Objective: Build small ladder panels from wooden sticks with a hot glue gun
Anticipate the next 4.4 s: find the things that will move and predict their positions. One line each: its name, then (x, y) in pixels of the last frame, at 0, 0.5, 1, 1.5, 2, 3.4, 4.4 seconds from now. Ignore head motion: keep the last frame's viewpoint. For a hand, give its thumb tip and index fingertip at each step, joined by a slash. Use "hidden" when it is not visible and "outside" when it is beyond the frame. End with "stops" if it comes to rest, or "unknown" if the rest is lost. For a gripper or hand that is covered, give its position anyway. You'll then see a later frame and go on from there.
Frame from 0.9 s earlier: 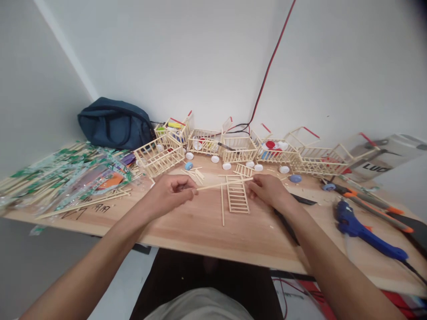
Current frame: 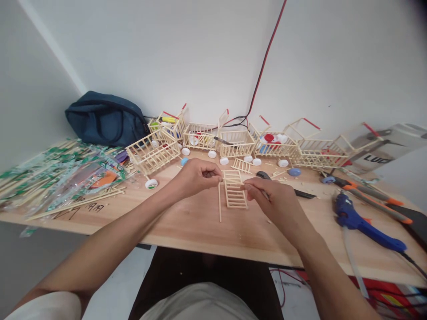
long thin wooden stick: (237, 186) (237, 183) (241, 194) (242, 202) (231, 191) (228, 191) (217, 202)
left hand: (220, 181)/(220, 184) (220, 181)/(223, 184) (226, 187)/(226, 189) (225, 193)/(226, 195) (232, 193)/(231, 196) (235, 178)/(234, 176) (230, 176)/(228, 177)
right hand: (247, 186)/(248, 198) (241, 189)/(243, 196) (245, 199)/(247, 212) (241, 206)/(239, 214) (235, 193)/(236, 202) (236, 175)/(234, 188) (226, 183)/(223, 187)

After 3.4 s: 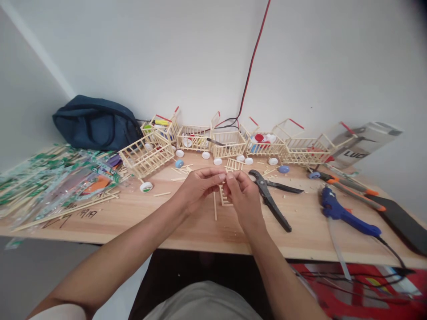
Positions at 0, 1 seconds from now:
long thin wooden stick: (222, 189) (212, 201)
right hand: (228, 174)/(228, 187) (219, 182)/(217, 186)

